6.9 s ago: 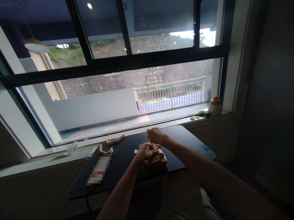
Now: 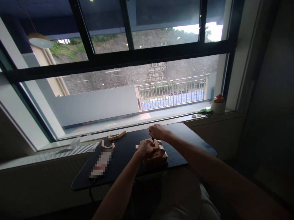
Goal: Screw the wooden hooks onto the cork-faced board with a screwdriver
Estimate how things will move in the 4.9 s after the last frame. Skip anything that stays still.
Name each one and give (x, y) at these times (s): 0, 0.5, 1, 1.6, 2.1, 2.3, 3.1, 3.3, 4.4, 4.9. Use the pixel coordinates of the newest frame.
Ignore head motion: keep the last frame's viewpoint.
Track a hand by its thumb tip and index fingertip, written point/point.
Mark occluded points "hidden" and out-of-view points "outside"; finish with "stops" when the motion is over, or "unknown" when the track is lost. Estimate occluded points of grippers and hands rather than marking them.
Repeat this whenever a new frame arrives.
cork-faced board with wooden hooks: (155, 154) (155, 154) (155, 154) (155, 154) (155, 154) (155, 154) (154, 155) (154, 154) (154, 160) (155, 160)
left hand: (157, 149)/(154, 151) (157, 149)/(154, 151) (158, 149)/(154, 151) (157, 149)/(154, 150) (156, 149)/(153, 151) (156, 149)/(153, 151) (156, 149)/(154, 149) (156, 149)/(154, 149) (159, 154)/(154, 155) (159, 156)/(155, 156)

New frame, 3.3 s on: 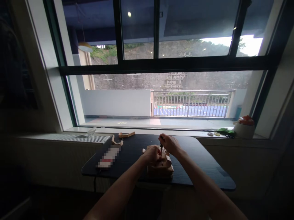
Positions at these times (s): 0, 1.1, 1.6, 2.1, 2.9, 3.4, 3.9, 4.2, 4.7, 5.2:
cork-faced board with wooden hooks: (160, 163) (159, 169) stops
left hand: (163, 158)/(160, 157) (165, 165)/(159, 164) (165, 166)/(160, 165) (164, 165)/(160, 164) (163, 164)/(160, 163) (166, 165)/(160, 165) (164, 165)/(160, 165) stops
right hand: (160, 138)/(160, 139) (157, 143)/(157, 142) (158, 142)/(158, 140) (157, 142)/(157, 140) (159, 142)/(160, 143) (159, 143)/(159, 142) (158, 143)/(160, 141) (159, 146)/(160, 142) stops

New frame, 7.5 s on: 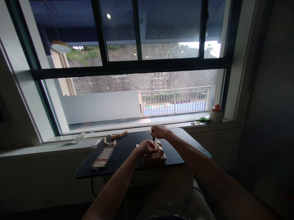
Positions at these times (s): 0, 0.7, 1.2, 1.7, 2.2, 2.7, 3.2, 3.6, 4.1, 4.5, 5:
cork-faced board with wooden hooks: (153, 155) (153, 154) (153, 154) (168, 159) (166, 156) (164, 153) (165, 153) (161, 148) (150, 142) (153, 141) (147, 139)
black-handled screwdriver: (153, 139) (153, 138) (153, 139) (167, 145) (166, 142) (166, 140) (167, 141) (166, 137) (163, 142) (162, 151) (156, 148)
left hand: (158, 152)/(152, 153) (156, 151)/(152, 152) (158, 151)/(153, 152) (170, 155)/(166, 156) (165, 147)/(163, 145) (159, 143)/(154, 147) (158, 143)/(155, 147) (154, 139)/(154, 139) (155, 131)/(155, 130) (158, 130)/(157, 128) (142, 143)/(134, 137)

